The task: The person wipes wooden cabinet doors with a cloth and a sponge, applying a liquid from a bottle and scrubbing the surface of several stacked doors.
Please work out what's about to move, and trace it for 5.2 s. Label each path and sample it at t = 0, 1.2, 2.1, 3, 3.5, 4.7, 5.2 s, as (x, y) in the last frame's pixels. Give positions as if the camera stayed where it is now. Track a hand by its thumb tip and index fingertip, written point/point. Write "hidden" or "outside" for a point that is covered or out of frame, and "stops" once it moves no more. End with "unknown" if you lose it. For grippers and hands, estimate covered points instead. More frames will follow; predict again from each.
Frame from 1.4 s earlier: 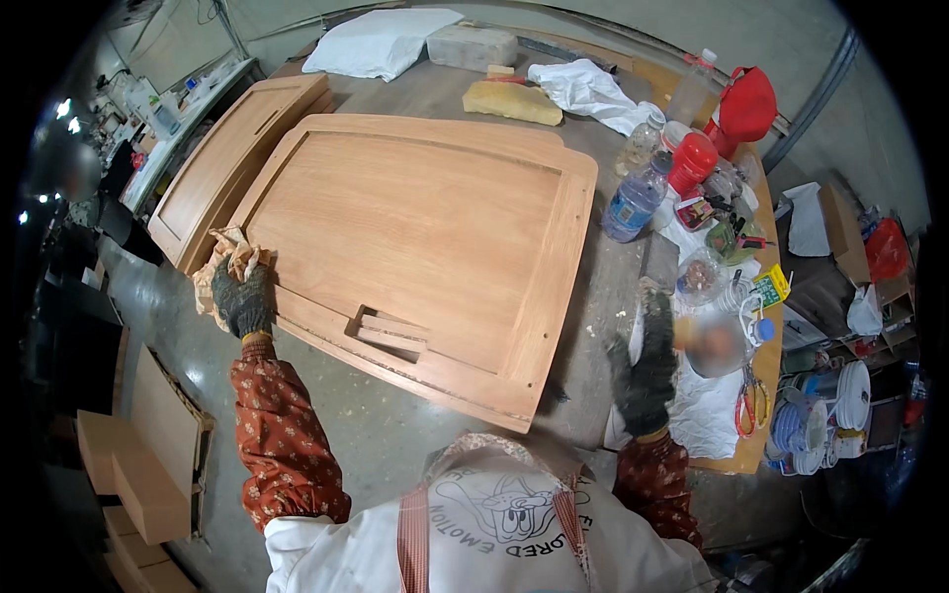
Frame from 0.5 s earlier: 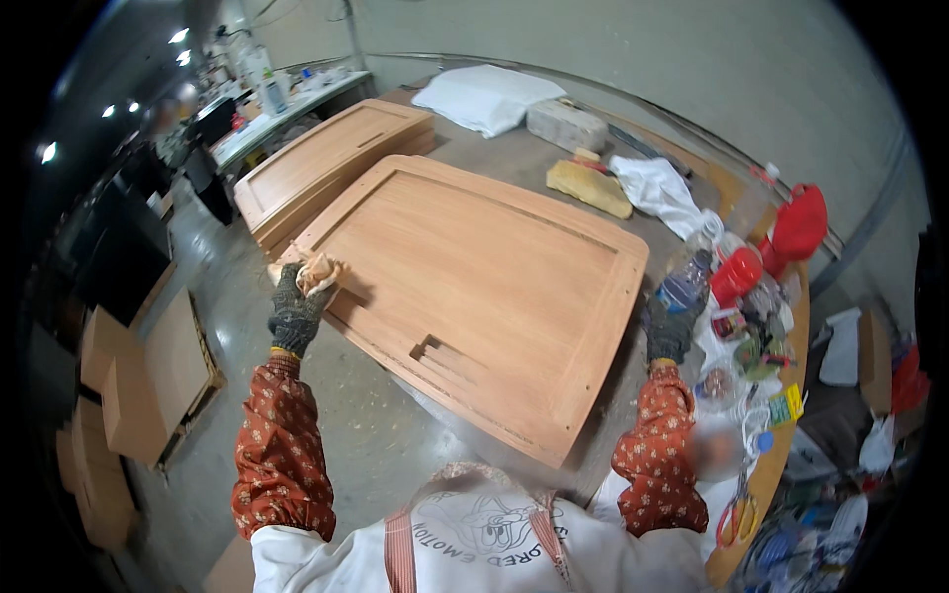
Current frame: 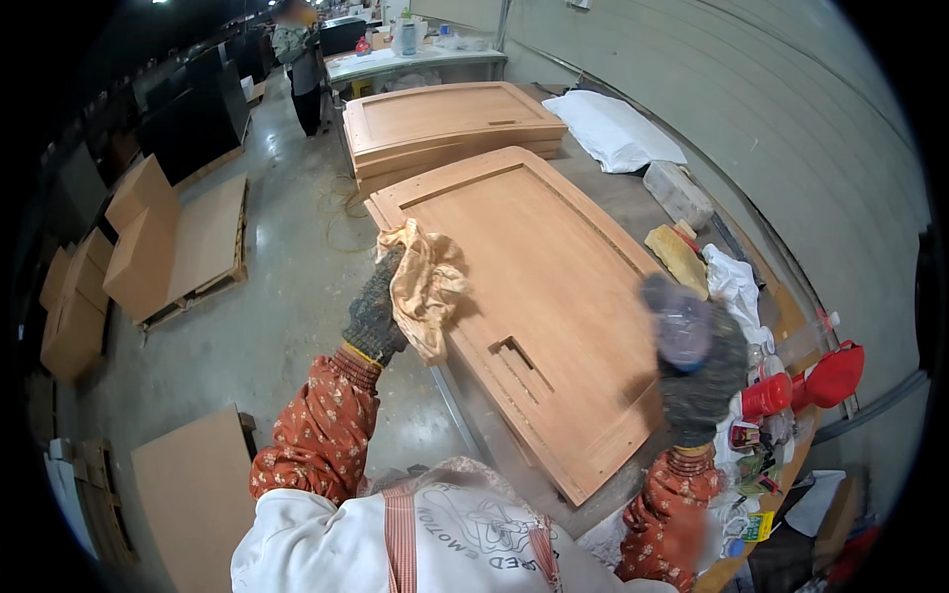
peach stained cloth: (426, 282) (415, 335) (443, 346) (444, 201) (431, 191) (487, 257) (555, 265)
clear plastic bottle with blue label: (679, 323) (477, 272) (519, 300) (733, 383) (738, 388) stops
left hand: (397, 258)/(425, 242) (380, 299)/(417, 289) (434, 322)/(439, 293) (449, 247)/(439, 215) (439, 211)/(420, 191) (496, 314)/(497, 280) (557, 299)/(551, 278)
right hand: (668, 342)/(707, 299) (502, 296)/(469, 256) (539, 332)/(546, 268) (702, 387)/(733, 391) (645, 360)/(677, 325) (652, 353)/(684, 329) (653, 349)/(686, 328)

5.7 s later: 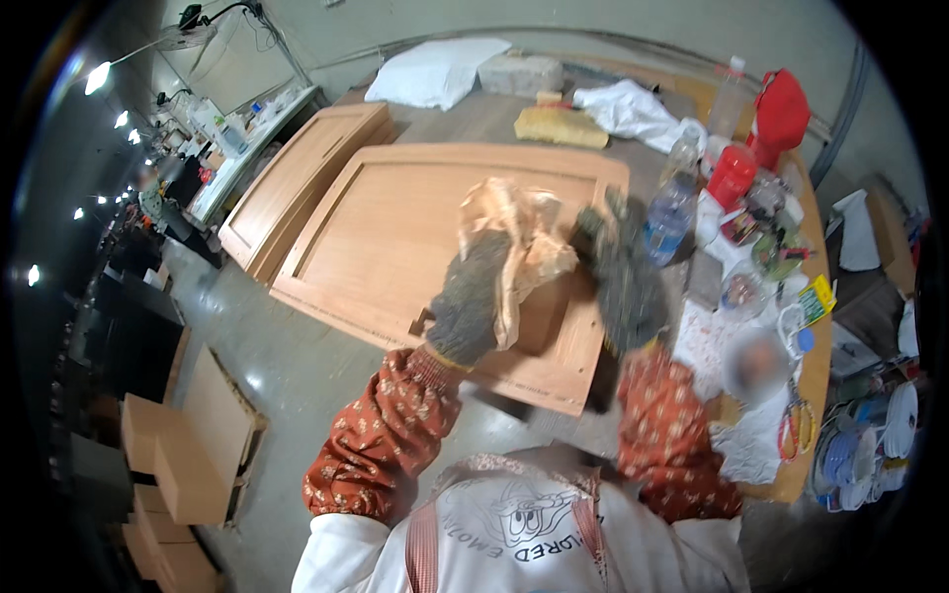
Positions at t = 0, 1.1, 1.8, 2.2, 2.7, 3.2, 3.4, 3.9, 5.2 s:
peach stained cloth: (515, 237) (594, 181) (430, 157) (548, 165) (437, 162) (616, 156) (524, 146) (463, 156) (626, 314)
left hand: (536, 296)/(542, 254) (430, 353)/(443, 318) (354, 214)/(338, 189) (351, 218)/(338, 192) (351, 216)/(337, 190) (348, 214)/(334, 192) (352, 214)/(338, 191) (345, 220)/(330, 193) (557, 201)/(567, 148)
right hand: (612, 242)/(621, 198) (603, 188)/(621, 159) (388, 185)/(394, 149) (531, 177)/(547, 145) (400, 178)/(409, 147) (614, 147)/(637, 136) (505, 145)/(528, 144) (459, 151)/(461, 134) (616, 336)/(658, 308)

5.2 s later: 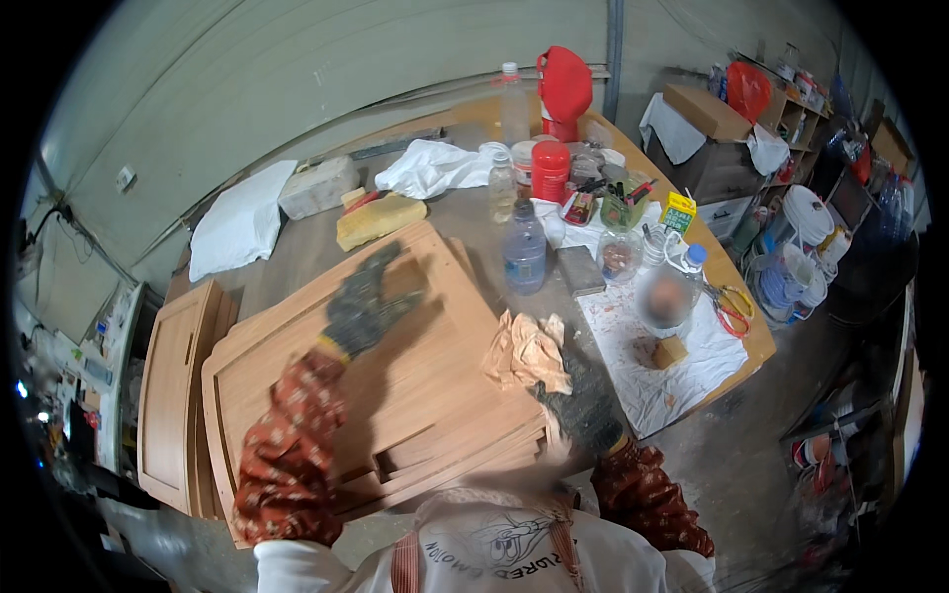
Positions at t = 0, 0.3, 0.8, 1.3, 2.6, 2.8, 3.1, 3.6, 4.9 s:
peach stained cloth: (528, 356) (600, 394) (584, 371) (563, 376) (568, 348) (501, 337) (458, 244) (459, 284) (319, 267)
clear plastic bottle with blue label: (523, 249) (524, 253) (590, 273) (541, 273) (518, 210) stops
left hand: (405, 303)/(387, 250) (521, 250)/(515, 226) (555, 300)/(568, 248) (546, 317)/(565, 293) (383, 226)/(372, 206) (351, 277)/(332, 266) (378, 280)/(355, 271) (367, 275)/(345, 266) (241, 426)/(215, 413)
right hand: (533, 379)/(549, 332) (610, 393)/(609, 371) (601, 359)/(589, 345) (581, 372)/(584, 343) (565, 386)/(571, 347) (503, 379)/(492, 337) (459, 278)/(443, 252) (478, 328)/(456, 293) (310, 296)/(311, 273)

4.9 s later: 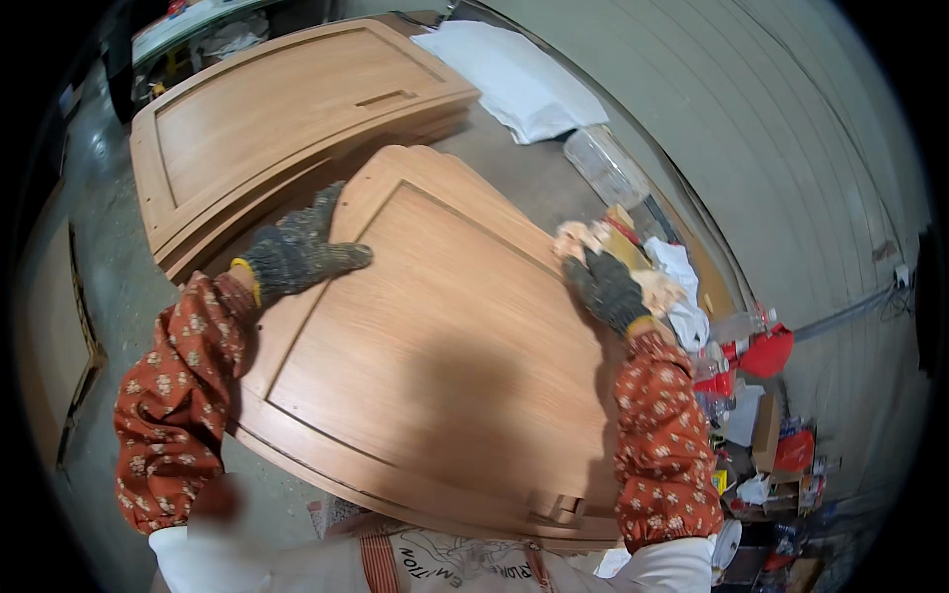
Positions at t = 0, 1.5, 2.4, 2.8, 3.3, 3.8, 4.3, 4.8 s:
peach stained cloth: (601, 259) (407, 159) (294, 243) (223, 307) (209, 315) (215, 310) (408, 335) (681, 478)
left hand: (368, 257)/(337, 189) (389, 475)/(382, 441) (402, 459)/(395, 425) (396, 455)/(399, 424) (422, 429)/(429, 394) (401, 449)/(408, 431) (307, 429)/(287, 387) (526, 496)/(572, 467)
right hand: (568, 263)/(579, 243) (364, 213)/(350, 186) (282, 302)/(258, 262) (225, 408)/(207, 374) (216, 414)/(196, 386) (214, 414)/(198, 394) (375, 439)/(346, 408) (658, 496)/(669, 478)

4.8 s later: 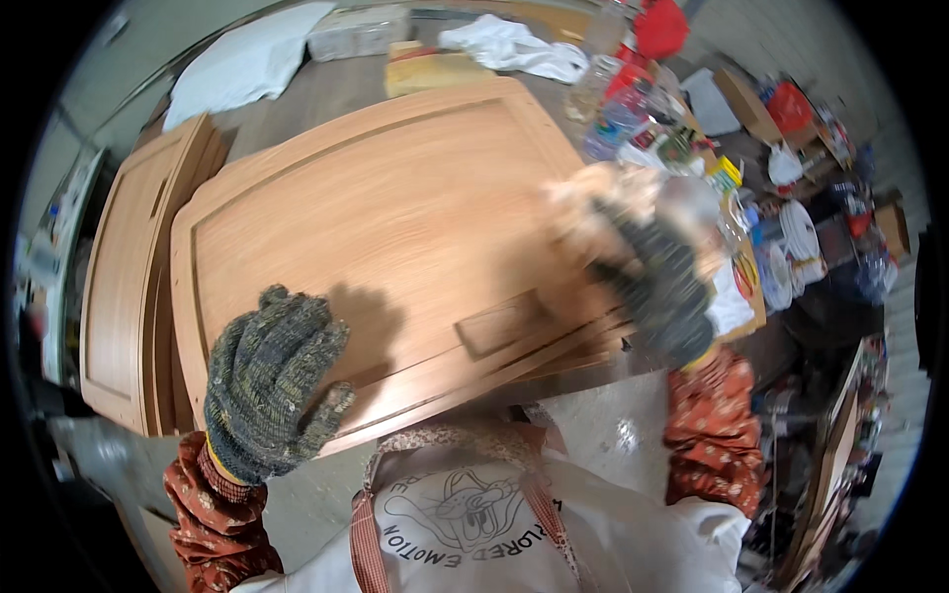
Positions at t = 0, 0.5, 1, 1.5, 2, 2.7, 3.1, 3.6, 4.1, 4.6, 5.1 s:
peach stained cloth: (615, 211) (733, 303) (609, 243) (607, 260) stops
wooden cabinet door: (393, 252) (352, 260) (313, 260) (320, 262) (335, 268) (349, 256) (351, 251) (336, 224) (340, 215) (333, 216) (331, 216)
small tan sponge block: hidden hidden (691, 300) (691, 300) (714, 298) (567, 368) (576, 363) (617, 373) (585, 361) (602, 328) (425, 423)
left hand: (330, 390)/(326, 328) (418, 475)/(405, 391) (356, 445)/(307, 393) (363, 443)/(301, 399) (378, 446)/(312, 400) (330, 459)/(310, 396) (315, 460)/(298, 397) (262, 467)/(249, 411) (237, 468)/(225, 426) (227, 464)/(222, 425) (230, 471)/(224, 433)
right hand: (600, 258)/(579, 225) (695, 328)/(707, 297) (607, 284)/(625, 236) (673, 310)/(702, 277) (706, 307)/(725, 280) (550, 389)/(587, 355) (557, 386)/(588, 345) (601, 395)/(635, 346) (557, 368)/(597, 323) (580, 330)/(620, 281) (407, 424)/(432, 384)

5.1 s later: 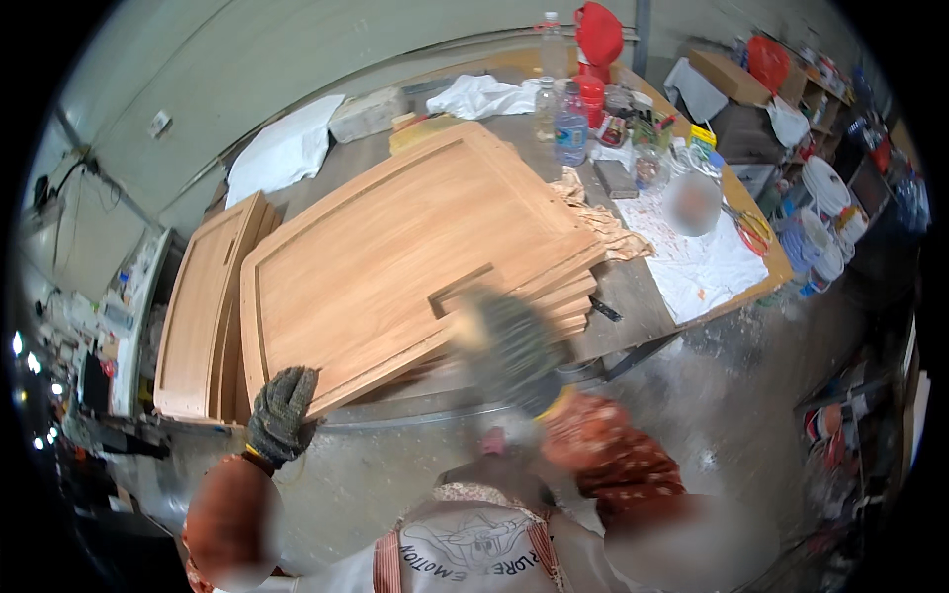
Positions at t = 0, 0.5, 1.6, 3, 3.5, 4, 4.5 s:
wooden cabinet door: (403, 252) (382, 263) (309, 299) (337, 310) (337, 317) (329, 327) (322, 338)
small tan sponge block: (469, 326) (326, 405) (346, 394) (515, 206) (480, 199) (470, 206) (459, 213)
left hand: (307, 419)/(309, 375) (328, 422)/(310, 363) (280, 367)/(282, 344) (312, 431)/(310, 422) (309, 431)/(308, 425) (307, 429)/(305, 421) (309, 423)/(304, 412)
right hand: (458, 337)/(471, 289) (334, 410)/(329, 371) (339, 403)/(344, 365) (506, 220)/(513, 172) (502, 206)/(464, 179) (483, 201)/(479, 187) (452, 228)/(450, 188)

